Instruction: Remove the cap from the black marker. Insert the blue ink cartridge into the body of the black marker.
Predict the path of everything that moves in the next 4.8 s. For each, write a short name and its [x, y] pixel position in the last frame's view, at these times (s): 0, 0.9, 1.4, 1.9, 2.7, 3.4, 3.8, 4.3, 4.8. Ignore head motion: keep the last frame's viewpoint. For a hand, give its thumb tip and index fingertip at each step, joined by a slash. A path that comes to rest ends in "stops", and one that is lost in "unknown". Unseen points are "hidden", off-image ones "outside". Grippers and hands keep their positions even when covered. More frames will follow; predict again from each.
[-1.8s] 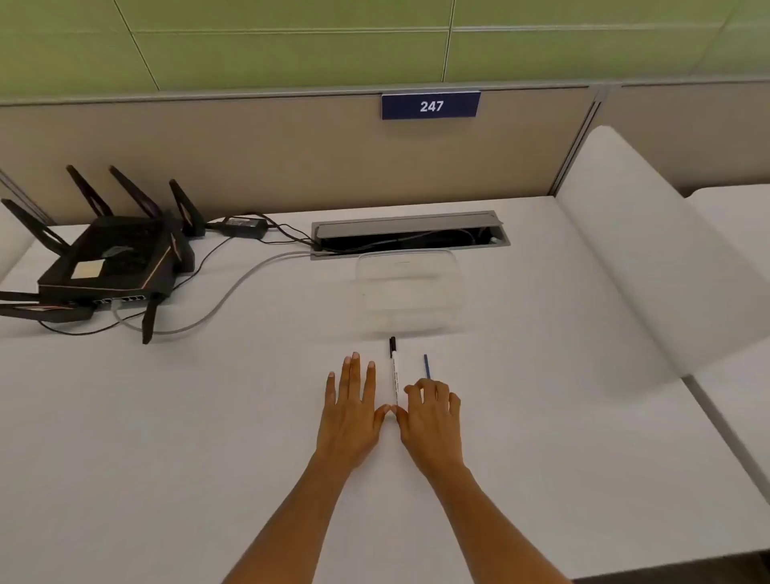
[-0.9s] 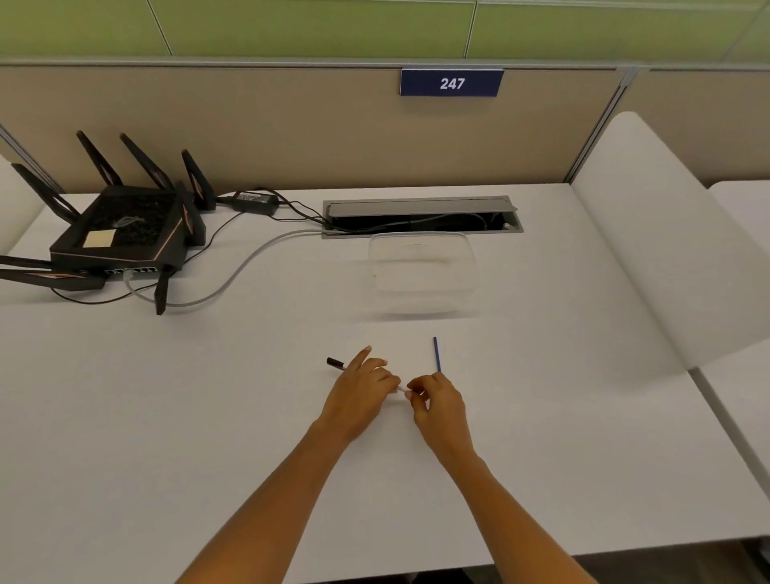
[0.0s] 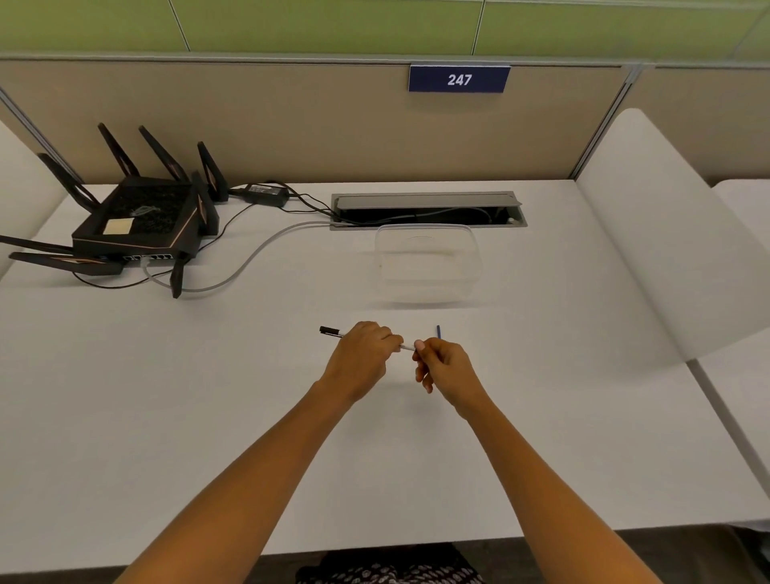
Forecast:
white marker with black cap: [374, 341] [382, 339] [386, 342] [384, 342] [380, 335] [377, 334] [377, 331] [378, 329] [320, 313]
left hand: [375, 352]/[393, 351] [384, 341]/[400, 345] [389, 343]/[405, 347] [387, 343]/[402, 347] [381, 338]/[396, 343] [380, 333]/[395, 337] [379, 331]/[394, 334] [380, 328]/[395, 330] [322, 326]/[339, 328]
right hand: [419, 343]/[413, 363] [429, 340]/[422, 361] [432, 353]/[430, 349] [432, 351]/[429, 347] [429, 338]/[423, 342] [426, 343]/[421, 338] [425, 338]/[421, 334] [427, 334]/[421, 335] [484, 345]/[480, 341]

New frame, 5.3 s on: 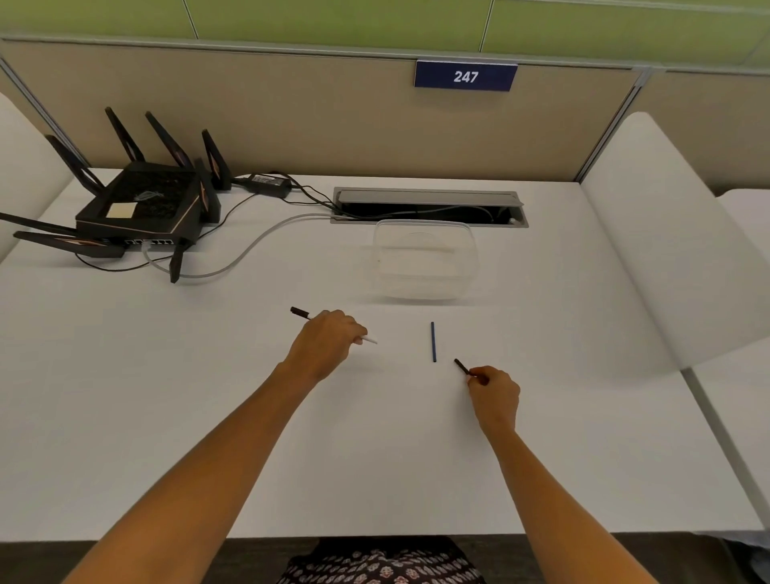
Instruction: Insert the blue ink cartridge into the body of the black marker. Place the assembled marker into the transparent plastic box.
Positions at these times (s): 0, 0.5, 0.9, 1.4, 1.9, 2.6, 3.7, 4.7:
white marker with black cap: [334, 326] [358, 332] [388, 344] [394, 323] [400, 333] [410, 316] [359, 290] [324, 299]
left hand: [344, 343]/[354, 348] [365, 352]/[377, 354] [383, 376]/[403, 374] [370, 356]/[397, 342] [372, 389]/[347, 358] [374, 389]/[345, 357] [362, 315]/[356, 310] [340, 307]/[338, 309]
right hand: [475, 380]/[472, 372] [455, 356]/[454, 359] [384, 322]/[383, 335] [391, 315]/[389, 320] [399, 336]/[397, 328] [408, 321]/[409, 318] [362, 292]/[357, 287] [375, 341]/[375, 340]

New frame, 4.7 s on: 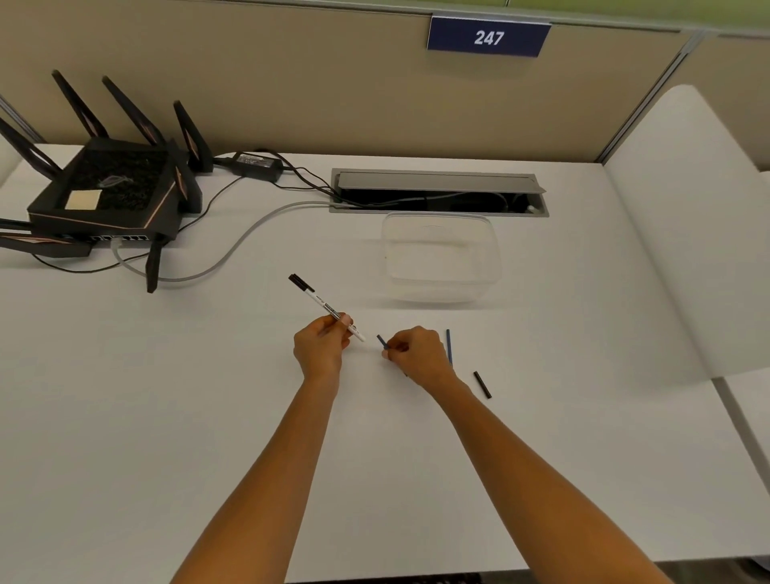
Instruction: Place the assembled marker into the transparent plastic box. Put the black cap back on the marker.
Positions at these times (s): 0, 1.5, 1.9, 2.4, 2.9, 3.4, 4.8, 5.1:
white marker with black cap: [328, 308] [345, 329] [347, 329] [351, 325] [355, 325] [355, 334] [363, 340] [365, 343]
blue ink cartridge: [449, 348] [449, 348] [449, 348] [449, 348] [449, 348] [450, 352] [433, 364] [435, 368]
blue ink cartridge: [386, 347] [402, 253] [394, 268] stops
left hand: [347, 318]/[344, 319] [361, 339]/[362, 342] [361, 338]/[362, 341] [366, 334]/[367, 337] [373, 336]/[372, 338] [373, 342]/[374, 345] [385, 342]/[385, 343] [389, 345]/[389, 346]
right hand: [386, 354]/[385, 351] [402, 246]/[410, 249] [398, 258]/[401, 257] [398, 256]/[403, 256] [433, 248]/[437, 254] [453, 354]/[460, 352] [448, 377]/[442, 373] [448, 379]/[441, 374]

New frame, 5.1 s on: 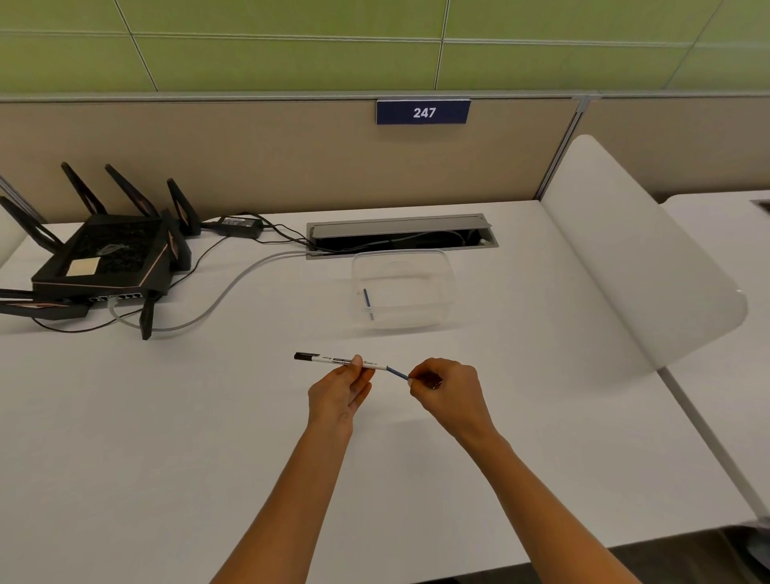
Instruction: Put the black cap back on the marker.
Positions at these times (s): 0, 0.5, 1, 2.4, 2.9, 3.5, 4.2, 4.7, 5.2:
white marker with black cap: [340, 361] [352, 361] [350, 363] [351, 373] [356, 367] [352, 365] [345, 364] stops
small black marker end cap: hidden hidden hidden [448, 394] [402, 354] [399, 355] stops
right hand: [414, 385]/[408, 381] [403, 368]/[398, 363] [403, 366]/[400, 362] [456, 399]/[453, 400] [414, 357]/[409, 351] [410, 355]/[404, 350] [405, 356]/[399, 350] [395, 351]/[398, 346] [397, 347]/[395, 353]

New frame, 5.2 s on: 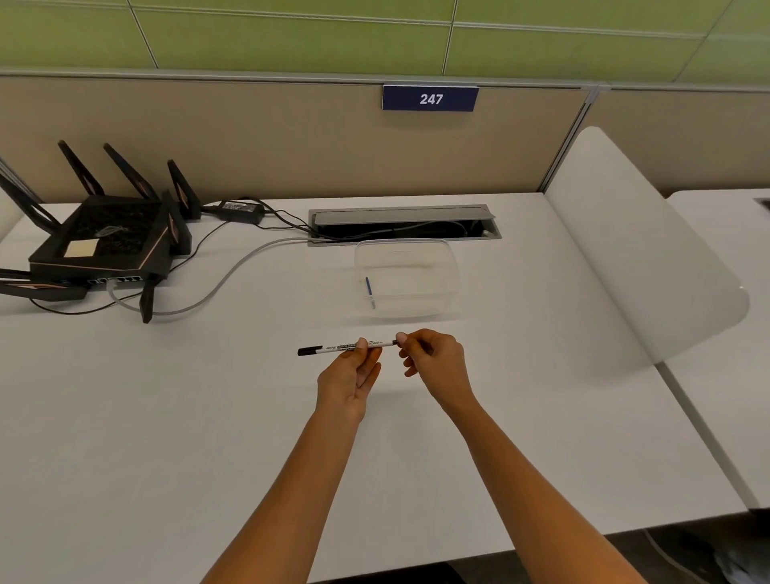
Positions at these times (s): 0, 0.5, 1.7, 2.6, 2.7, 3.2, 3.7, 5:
white marker with black cap: [349, 347] [349, 345] [359, 343] [367, 337] stops
small black marker end cap: [397, 343] [399, 341] [409, 341] [418, 337] [417, 337] [416, 336] [413, 331] hidden
left hand: [367, 345]/[368, 345] [368, 342]/[369, 343] [378, 340]/[380, 341] [385, 334]/[386, 336] stops
right hand: [401, 335]/[398, 342] [404, 332]/[399, 341] [412, 333]/[406, 343] [426, 330]/[419, 334] [422, 336]/[418, 335] [422, 334]/[418, 333] [419, 327]/[414, 331] [417, 339]/[413, 337]

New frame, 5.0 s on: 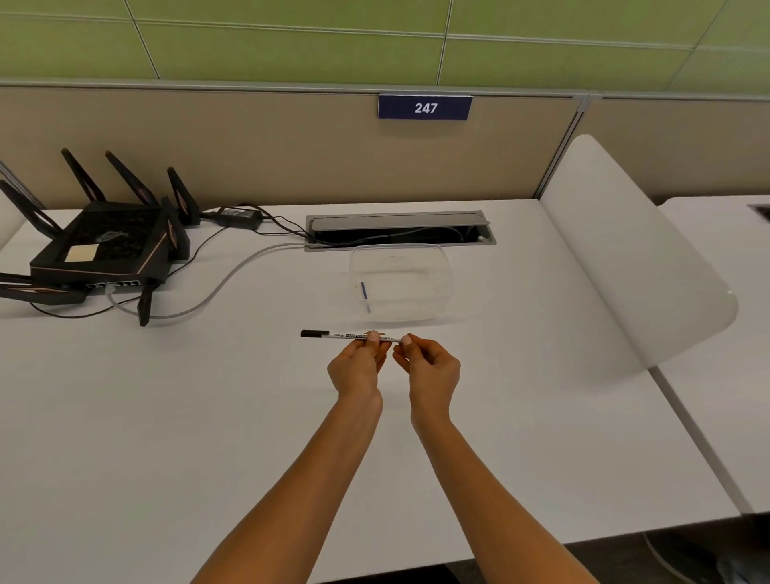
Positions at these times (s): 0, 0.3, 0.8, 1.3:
white marker with black cap: [355, 336] [370, 335] [395, 352] [393, 364]
left hand: [376, 337]/[378, 338] [391, 343]/[391, 345] [394, 367]/[396, 365] [392, 375]/[395, 375]
right hand: [408, 342]/[404, 341] [399, 348]/[396, 349] [402, 370]/[400, 373] [397, 385]/[395, 388]

